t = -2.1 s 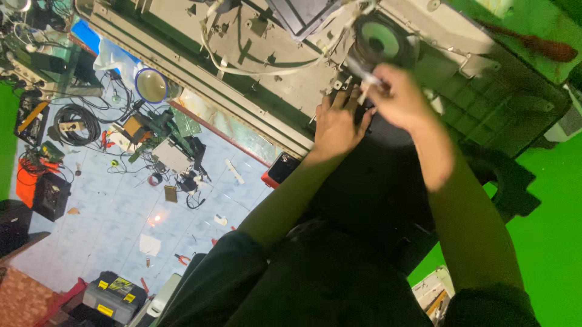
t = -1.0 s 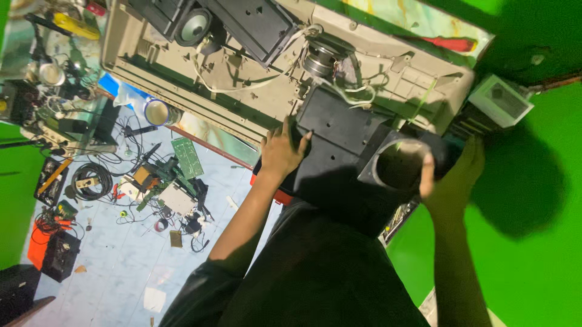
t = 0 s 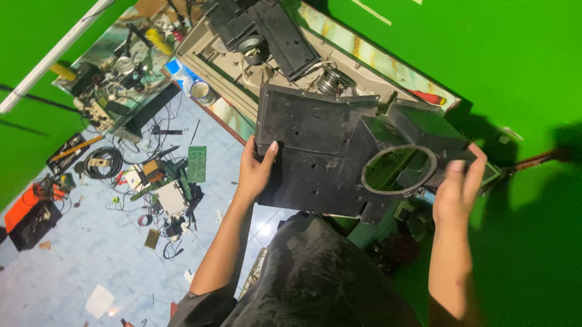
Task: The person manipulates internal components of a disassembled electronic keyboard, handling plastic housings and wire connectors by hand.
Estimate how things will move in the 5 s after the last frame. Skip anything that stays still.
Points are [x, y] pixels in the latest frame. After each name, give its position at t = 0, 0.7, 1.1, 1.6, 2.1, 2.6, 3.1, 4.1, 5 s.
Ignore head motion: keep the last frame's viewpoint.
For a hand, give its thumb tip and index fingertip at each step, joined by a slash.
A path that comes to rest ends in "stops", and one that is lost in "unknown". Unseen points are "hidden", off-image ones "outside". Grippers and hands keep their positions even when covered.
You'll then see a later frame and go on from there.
wide black plastic speaker housing: [350, 154] [335, 185] [313, 156] [309, 138] [286, 137] [160, 166] [71, 224] [87, 182] [94, 159]
left hand: [276, 144]/[273, 139] [202, 231]/[234, 185] [236, 216]/[192, 163] [223, 193]/[214, 163] [196, 189]/[206, 181] [76, 239]/[95, 223] [6, 322]/[30, 304] [39, 254]/[37, 253] [32, 212]/[32, 209]
right hand: [456, 161]/[465, 145] [480, 165]/[448, 142] [442, 187]/[434, 148] [433, 161]/[433, 153] [394, 149]/[399, 131] [253, 145]/[252, 135] [153, 175]/[146, 159] [150, 137]/[155, 135] [157, 137]/[167, 135]

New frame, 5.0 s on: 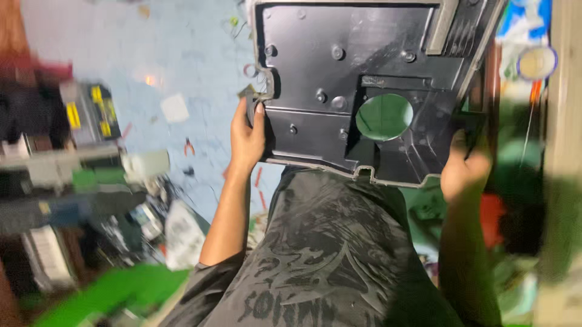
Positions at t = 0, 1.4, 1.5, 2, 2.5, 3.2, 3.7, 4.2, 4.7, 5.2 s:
wide black plastic speaker housing: [364, 91] [385, 172] [380, 173] [324, 162] [294, 240] [231, 262] [225, 220] [245, 189] [254, 180] [257, 185]
left hand: [259, 104]/[255, 92] [336, 113]/[336, 111] [335, 110]/[338, 106] [301, 100]/[303, 98] [315, 195]/[314, 191] [276, 261]/[280, 259] [268, 229]/[273, 233] [282, 191]/[286, 194] [286, 177]/[291, 176] [282, 179]/[287, 180]
right hand: [459, 132]/[463, 128] [399, 250]/[397, 251] [388, 246]/[385, 248] [308, 224]/[299, 231] [250, 277]/[252, 276] [178, 251]/[180, 248] [181, 199]/[182, 197] [205, 176]/[204, 179] [220, 179]/[220, 181] [228, 182]/[228, 184]

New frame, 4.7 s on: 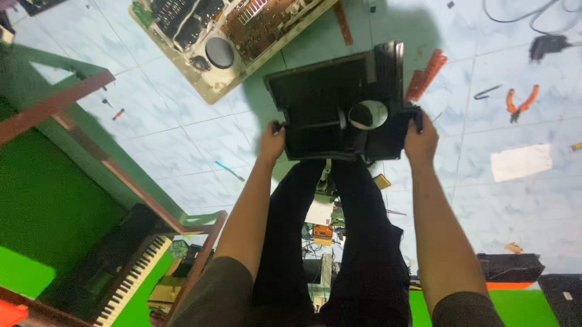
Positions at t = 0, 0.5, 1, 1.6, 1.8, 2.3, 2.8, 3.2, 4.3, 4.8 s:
wide black plastic speaker housing: [341, 107] [351, 62] [370, 62] stops
left hand: [281, 126]/[276, 120] [299, 94]/[292, 86] [315, 89]/[292, 80] [276, 301]/[244, 242] outside unknown
right hand: [413, 115]/[419, 103] [417, 65]/[421, 56] [419, 66]/[447, 42] [416, 267]/[448, 234] outside unknown

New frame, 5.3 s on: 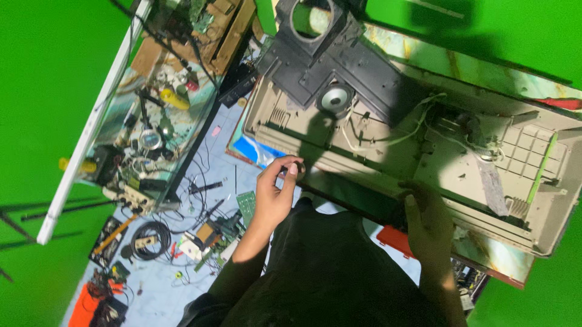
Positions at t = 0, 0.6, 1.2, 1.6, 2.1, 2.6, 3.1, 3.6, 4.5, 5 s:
long L-shaped black plastic speaker housing: [332, 62] [340, 57] [345, 23] [374, 64] [433, 233] outside outside outside outside outside
left hand: [296, 165]/[299, 160] [328, 45]/[318, 27] [322, 8]/[318, 7] [338, 49]/[334, 36] [404, 227]/[405, 213] outside outside outside outside outside
right hand: [410, 196]/[408, 182] [385, 121]/[411, 124] [423, 105]/[438, 100] [469, 182]/[466, 182] outside outside outside outside outside outside

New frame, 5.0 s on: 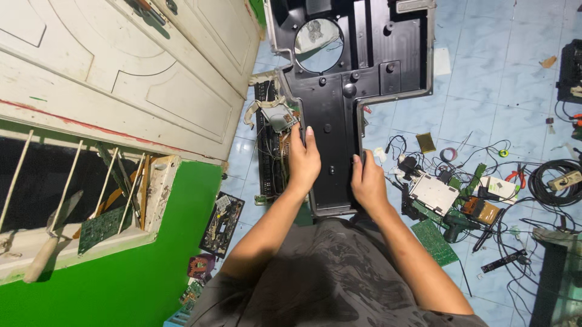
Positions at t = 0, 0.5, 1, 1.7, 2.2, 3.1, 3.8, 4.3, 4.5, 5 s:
long L-shaped black plastic speaker housing: [341, 82] [337, 91] [348, 146] [348, 134] [346, 127] [374, 158] [370, 156] [360, 156] [358, 157] [354, 157]
left hand: [309, 129]/[308, 123] [278, 141]/[277, 133] [275, 160]/[276, 150] [325, 160]/[317, 152] [337, 146]/[333, 144] [351, 162]/[354, 157] [342, 176]/[339, 161] [333, 175]/[332, 169] [333, 175]/[330, 169] [337, 176]/[327, 171]
right hand: [356, 157]/[358, 155] [377, 146]/[388, 130] [399, 127]/[411, 129] [401, 160]/[394, 176] [425, 145]/[439, 136] [401, 197]/[401, 192] [365, 191]/[366, 188] [358, 187]/[361, 183] [357, 186]/[359, 183] [363, 187]/[367, 184]

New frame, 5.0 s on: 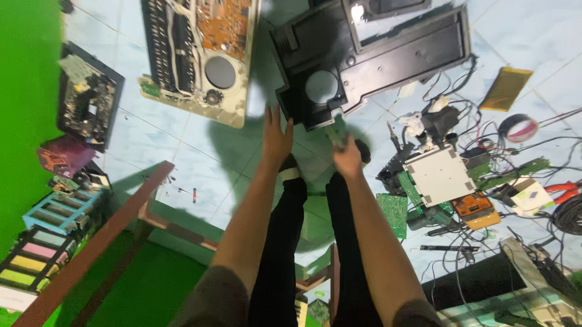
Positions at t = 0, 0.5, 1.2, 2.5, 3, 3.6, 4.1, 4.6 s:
left hand: [291, 118]/[276, 101] [230, 318]/[230, 292] unknown
right hand: [333, 142]/[346, 134] [414, 304]/[408, 283] unknown

